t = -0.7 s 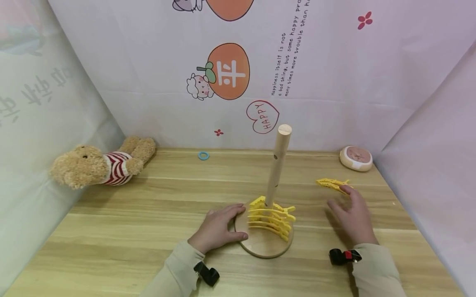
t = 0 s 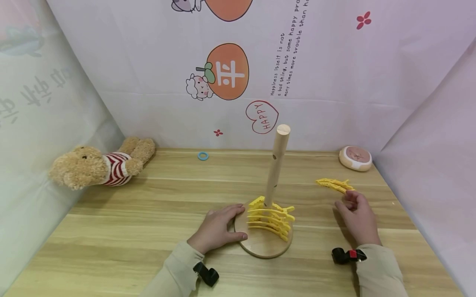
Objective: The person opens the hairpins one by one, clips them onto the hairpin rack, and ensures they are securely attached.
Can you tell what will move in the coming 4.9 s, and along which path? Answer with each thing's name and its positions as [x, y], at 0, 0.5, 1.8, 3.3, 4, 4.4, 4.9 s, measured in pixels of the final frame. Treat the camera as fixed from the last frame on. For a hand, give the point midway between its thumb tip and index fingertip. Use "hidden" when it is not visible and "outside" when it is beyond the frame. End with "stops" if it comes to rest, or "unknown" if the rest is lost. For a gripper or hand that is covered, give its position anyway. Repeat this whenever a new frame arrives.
yellow hair clip: [338, 188] [340, 193] [346, 190] [325, 207] [322, 199] stops
right hand: [346, 196] [355, 196] [365, 188] [344, 204] [335, 209] stops

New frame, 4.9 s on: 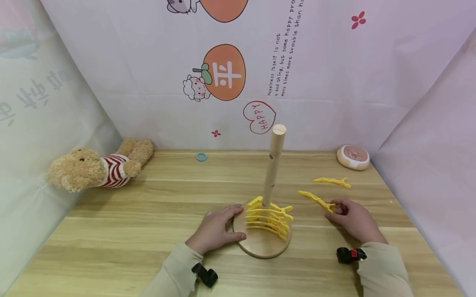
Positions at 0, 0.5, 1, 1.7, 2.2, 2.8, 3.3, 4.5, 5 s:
yellow hair clip: [318, 200] [317, 185] [319, 177] [284, 188] [271, 201] stops
right hand: [331, 209] [335, 187] [344, 184] [309, 194] [289, 205] [293, 205] [323, 187] [349, 185] [349, 184]

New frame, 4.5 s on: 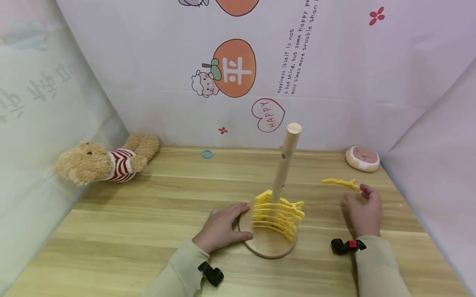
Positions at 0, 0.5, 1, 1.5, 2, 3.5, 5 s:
yellow hair clip: [341, 182] [340, 185] [342, 189] [345, 194] [350, 193] [374, 160] [297, 182]
right hand: [358, 187] [358, 186] [351, 193] [355, 202] [367, 196] [392, 171] [312, 190]

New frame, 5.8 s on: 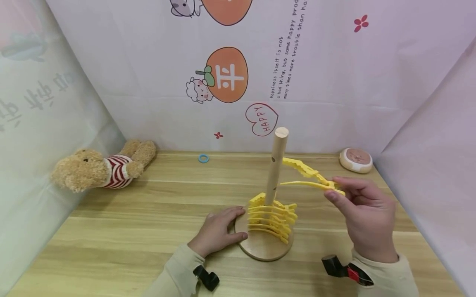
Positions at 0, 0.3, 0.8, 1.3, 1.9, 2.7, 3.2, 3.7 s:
yellow hair clip: [312, 177] [316, 179] [275, 196] [283, 191] [316, 185] [303, 186] [310, 183] [280, 187]
right hand: [335, 187] [340, 189] [296, 203] [305, 197] [340, 193] [323, 194] [333, 191] [298, 196]

